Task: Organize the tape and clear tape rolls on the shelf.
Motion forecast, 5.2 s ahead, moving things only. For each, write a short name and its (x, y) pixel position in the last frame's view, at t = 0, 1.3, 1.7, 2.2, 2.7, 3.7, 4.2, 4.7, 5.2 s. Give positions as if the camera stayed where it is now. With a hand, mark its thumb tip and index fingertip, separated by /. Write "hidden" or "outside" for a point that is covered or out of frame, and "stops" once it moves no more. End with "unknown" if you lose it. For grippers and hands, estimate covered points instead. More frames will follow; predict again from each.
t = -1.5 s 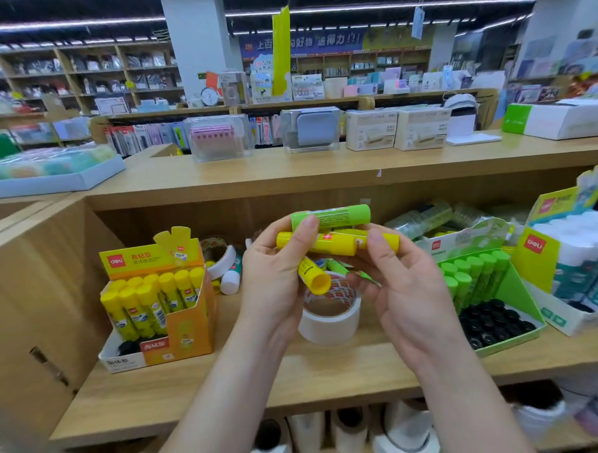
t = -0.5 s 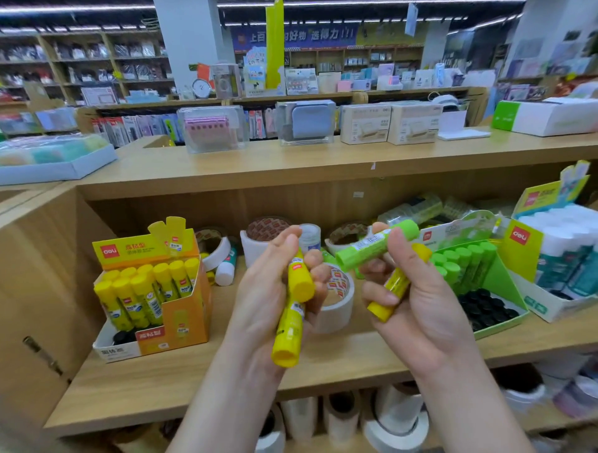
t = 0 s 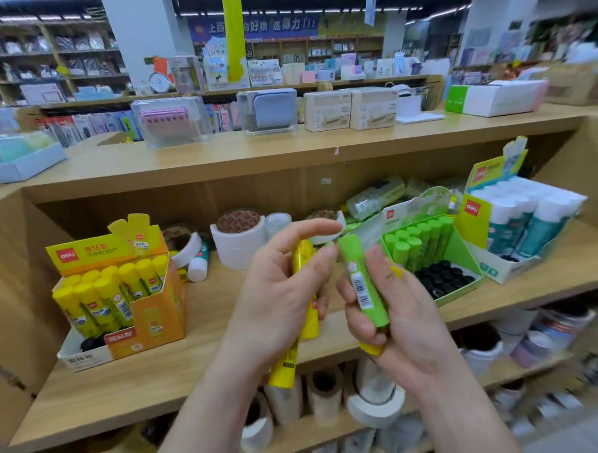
green glue stick: (363, 280) (440, 253) (431, 254) (430, 254) (428, 249) (428, 249) (428, 249) (428, 249) hidden
yellow glue stick: (385, 313) (468, 241) (454, 243) (457, 248) (516, 282) (514, 297) (504, 289) (402, 290) (215, 247)
yellow glue stick: (306, 288) (389, 282) (387, 283) (389, 282) (378, 282) (442, 273) (430, 266) (336, 289) (164, 257)
yellow glue stick: (285, 360) hidden hidden hidden (415, 327) (425, 315) (421, 316) (293, 331) (113, 362)
left hand: (335, 246)/(343, 231) (416, 268)/(418, 232) (412, 268)/(414, 235) (412, 266)/(416, 232) (364, 241)/(372, 246) (415, 252)/(430, 261) (462, 302)/(433, 282) (328, 291)/(323, 285) (129, 344)/(130, 323)
right hand: (372, 247)/(335, 265) (432, 246)/(438, 231) (429, 238)/(422, 234) (430, 244)/(418, 230) (475, 266)/(464, 272) (471, 274)/(463, 277) (461, 268)/(438, 271) (351, 289)/(343, 281) (172, 254)/(160, 242)

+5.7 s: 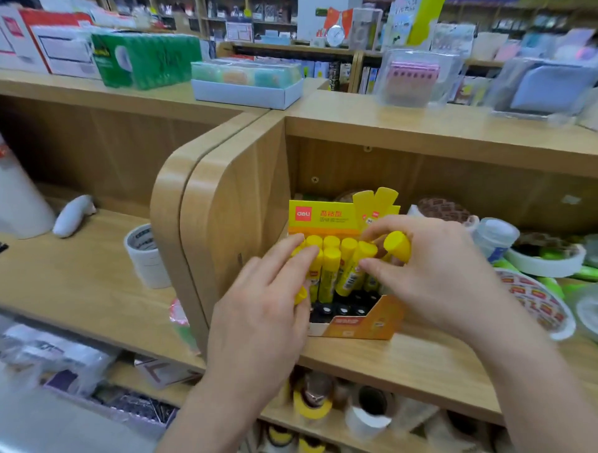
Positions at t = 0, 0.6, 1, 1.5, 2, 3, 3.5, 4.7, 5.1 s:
yellow glue stick: (397, 247) (383, 244) (382, 251) (461, 228) (450, 233) (399, 245) (370, 270) (366, 274) (375, 268)
yellow glue stick: (300, 295) (316, 291) (325, 285) (340, 275) (363, 261) (331, 276) (330, 278) (322, 260) (313, 262)
left hand: (304, 286)/(313, 245) (314, 288)/(330, 246) (330, 274)/(339, 246) (344, 278)/(343, 251) (463, 266)/(436, 237) (341, 274)/(349, 251) (340, 276)/(348, 251) (346, 251)/(354, 239) (293, 192)/(317, 212)
right hand: (353, 260)/(356, 239) (346, 251)/(349, 250) (345, 250)/(350, 257) (474, 170)/(448, 207) (472, 172)/(447, 222) (407, 242)/(411, 222) (367, 264)/(367, 247) (371, 261)/(356, 254) (306, 314)/(322, 235)

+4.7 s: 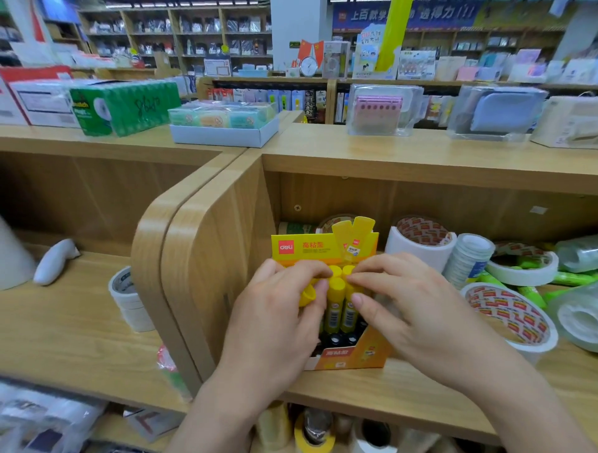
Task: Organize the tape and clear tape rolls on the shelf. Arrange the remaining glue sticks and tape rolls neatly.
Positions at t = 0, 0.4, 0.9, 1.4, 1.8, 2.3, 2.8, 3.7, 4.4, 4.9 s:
yellow glue stick: (351, 304) (359, 297) (368, 290) (368, 290) (368, 290) hidden hidden hidden hidden hidden
yellow glue stick: (306, 294) (297, 301) (347, 278) (409, 268) (380, 283) (372, 297) (370, 302) (366, 286) (366, 286) hidden
wide white tape roll: (509, 322) (509, 322) (509, 322) (509, 322) (509, 322) (509, 322) (509, 322) (509, 322) (525, 331) (452, 309)
left hand: (329, 284)/(336, 270) (270, 235)/(295, 252) (319, 300)/(320, 266) (341, 307)/(347, 282) (340, 310)/(349, 279) (320, 311)/(346, 277) (329, 309)/(349, 277) (346, 351)/(343, 275) (453, 355)/(449, 341) (493, 338)/(463, 334)
right hand: (354, 291)/(340, 283) (290, 358)/(301, 275) (375, 294)/(371, 256) (418, 255)/(427, 231) (379, 276)/(380, 257) (367, 284)/(369, 270) (373, 286)/(366, 284) (375, 343)/(361, 280) (508, 376)/(503, 336) (557, 373)/(540, 311)

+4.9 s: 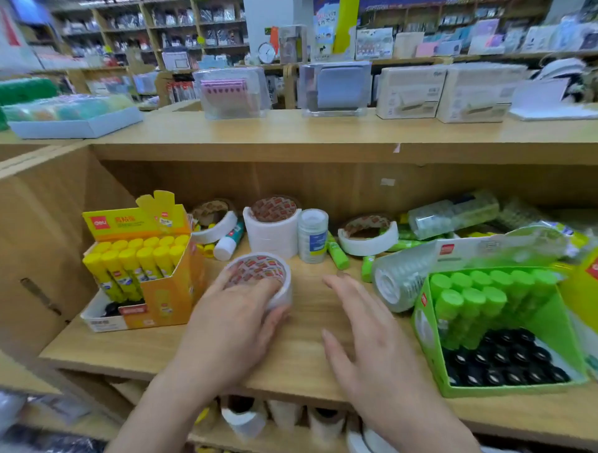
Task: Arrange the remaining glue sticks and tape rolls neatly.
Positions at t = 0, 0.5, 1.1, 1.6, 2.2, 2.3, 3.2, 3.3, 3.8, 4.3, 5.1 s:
wide white tape roll: (257, 280) (231, 279) stops
green glue stick: hidden hidden (334, 244) (336, 235) (330, 227) (331, 227) (258, 219) (271, 222) (260, 261) (332, 314) (574, 334)
green glue stick: (368, 268) (365, 264) (361, 260) (361, 256) (357, 247) (359, 247) (335, 247) (333, 249) (347, 286) (410, 403) outside
green glue stick: hidden hidden (409, 244) (401, 242) (393, 240) (395, 240) (364, 246) (369, 255) (367, 290) (443, 408) outside
green glue stick display box: (495, 316) (495, 316) (495, 316) (495, 316) (495, 316) (495, 316) (495, 316) (495, 316) (495, 316) (495, 316) (486, 323)
clear tape pack with blue-yellow label: (453, 215) (444, 218) (433, 221) hidden hidden hidden (441, 213) stops
left hand: (285, 305)/(274, 304) (369, 270)/(365, 252) (363, 280)/(351, 275) (352, 272)/(370, 266) (353, 266)/(367, 262) (353, 265)/(367, 260) (302, 252)/(302, 229) (298, 250)/(306, 232) (290, 277)/(290, 260) (357, 312)/(360, 277) (545, 325)/(552, 296)
right hand: (322, 332)/(320, 276) (373, 254)/(384, 234) (407, 225)/(405, 227) (396, 242)/(403, 239) (400, 238)/(400, 235) (399, 241)/(398, 235) (324, 220)/(326, 209) (325, 226)/(330, 208) (337, 258)/(322, 237) (380, 365)/(377, 329) outside

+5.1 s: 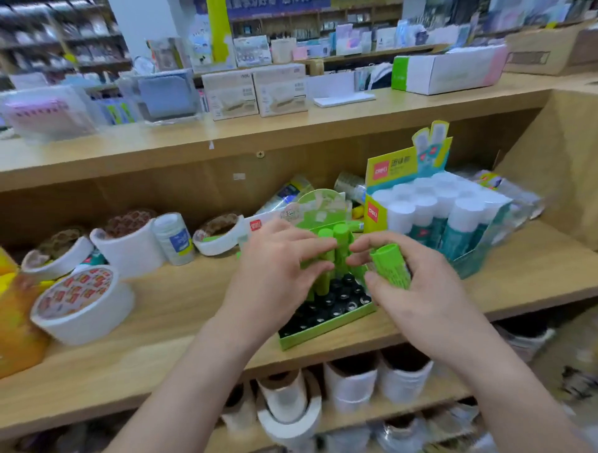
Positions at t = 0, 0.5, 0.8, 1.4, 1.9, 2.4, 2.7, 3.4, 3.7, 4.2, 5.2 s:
green glue stick: (323, 262) (325, 273) (325, 270) (311, 277) (311, 277) (311, 277) (311, 277) (311, 277) (311, 277) (311, 277) hidden
green glue stick: (383, 264) (375, 262) (400, 280) (364, 293) (335, 232) (348, 261) (347, 261) (347, 279) (331, 279) (331, 279) hidden
green glue stick: (393, 266) (375, 262) (408, 280) (383, 304) (397, 285) (410, 274) (407, 270) (381, 244) (359, 248) (349, 261) hidden
green glue stick display box: (318, 276) (317, 271) (316, 269) (307, 258) (307, 258) (320, 274) (321, 276) (315, 272) (310, 270) (306, 271) (326, 261)
left hand: (333, 262)/(335, 239) (319, 260)/(320, 238) (317, 267)/(321, 239) (363, 329)/(348, 297) (326, 216)/(320, 200) (348, 249)/(340, 232) (343, 246)/(335, 234) (344, 255)/(340, 242) (336, 262)/(337, 241) (288, 292)/(281, 255) (297, 275)/(294, 247)
right hand: (363, 277)/(350, 254) (357, 284)/(329, 249) (358, 283)/(347, 237) (352, 273)/(348, 253) (397, 268)/(358, 241) (386, 269)/(399, 261) (391, 268)/(391, 258) (382, 249)/(384, 217) (359, 244)/(360, 225) (353, 251)/(351, 244) (329, 269)/(330, 229)

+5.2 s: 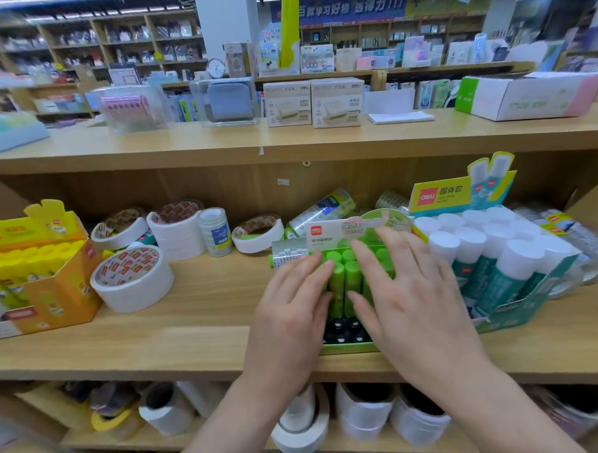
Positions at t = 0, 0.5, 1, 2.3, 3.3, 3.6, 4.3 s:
thin white tape roll: (258, 234) (258, 234) (252, 229) (174, 229) stops
stack of clear tape rolls: (290, 253) (290, 253) (291, 249) (303, 250) (241, 263) stops
green glue stick: hidden hidden hidden hidden (172, 227) (179, 227) (206, 284)
green glue stick: hidden hidden hidden hidden (189, 247) (194, 247) (167, 304)
green glue stick: hidden hidden hidden hidden (177, 314) (200, 313) (226, 290)
left hand: (323, 290)/(325, 261) (251, 292)/(258, 257) (254, 245)/(275, 215) (288, 262)/(308, 229) (188, 225)/(188, 236) (183, 229)/(196, 235) (211, 311)/(218, 302)
right hand: (357, 290)/(364, 249) (290, 272)/(293, 235) (257, 272)/(279, 286) (281, 290)/(305, 281) (154, 308)/(199, 247) (197, 304)/(196, 267) (206, 288)/(201, 269)

